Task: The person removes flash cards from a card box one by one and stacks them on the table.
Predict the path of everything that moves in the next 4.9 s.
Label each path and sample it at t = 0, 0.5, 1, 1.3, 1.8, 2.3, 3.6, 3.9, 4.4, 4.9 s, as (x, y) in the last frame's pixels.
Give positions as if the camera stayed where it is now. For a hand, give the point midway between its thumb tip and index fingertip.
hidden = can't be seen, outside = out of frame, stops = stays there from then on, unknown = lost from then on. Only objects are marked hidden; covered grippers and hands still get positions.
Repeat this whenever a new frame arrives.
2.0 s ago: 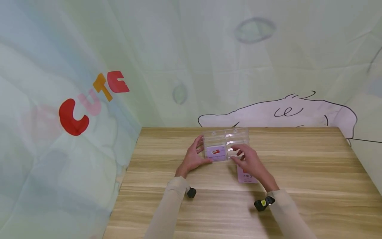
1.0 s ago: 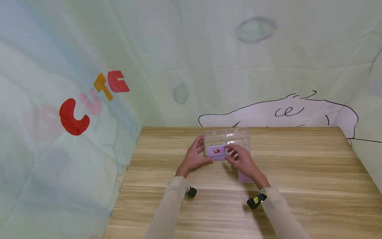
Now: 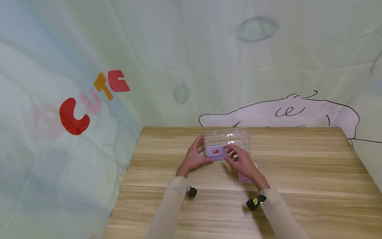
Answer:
purple running shoes flash card: (216, 153) (216, 153) (216, 152) (215, 152) (216, 153) (216, 154) (215, 155) (216, 153) (220, 153) (237, 155)
right hand: (216, 153) (216, 153) (215, 152) (215, 152) (215, 152) (215, 153) (212, 154) (212, 153) (217, 150) (233, 151)

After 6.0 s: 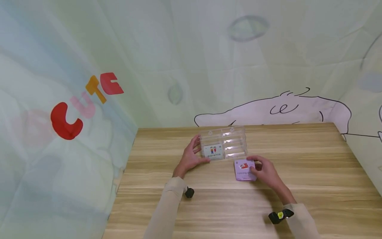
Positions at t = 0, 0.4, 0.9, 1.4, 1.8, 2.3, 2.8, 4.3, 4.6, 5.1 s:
right hand: (240, 163) (240, 164) (239, 165) (238, 165) (238, 165) (238, 166) (238, 165) (215, 152) stops

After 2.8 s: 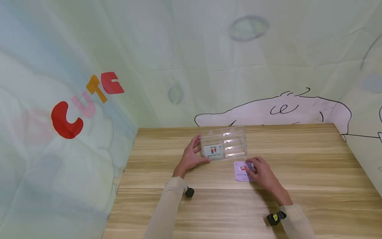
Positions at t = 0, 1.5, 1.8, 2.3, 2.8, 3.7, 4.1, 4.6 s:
right hand: (238, 165) (215, 151) (213, 150) (213, 150) (213, 151) (211, 152) stops

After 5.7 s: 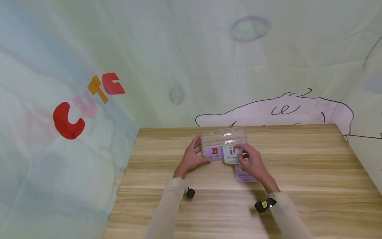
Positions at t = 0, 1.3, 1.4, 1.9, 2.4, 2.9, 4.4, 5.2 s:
pale blue parents flash card: (233, 155) (245, 170) stops
right hand: (228, 151) (241, 164) (241, 165) (241, 165) (240, 166) (240, 166) (242, 163) (227, 153)

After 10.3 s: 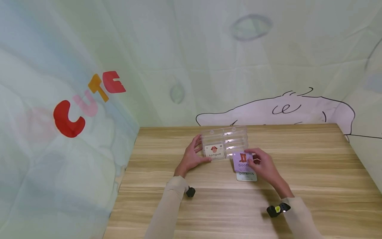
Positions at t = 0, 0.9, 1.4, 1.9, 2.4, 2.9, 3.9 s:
purple boots flash card: (243, 162) (246, 169) stops
right hand: (238, 155) (242, 162) (241, 164) (240, 165) (239, 164) stops

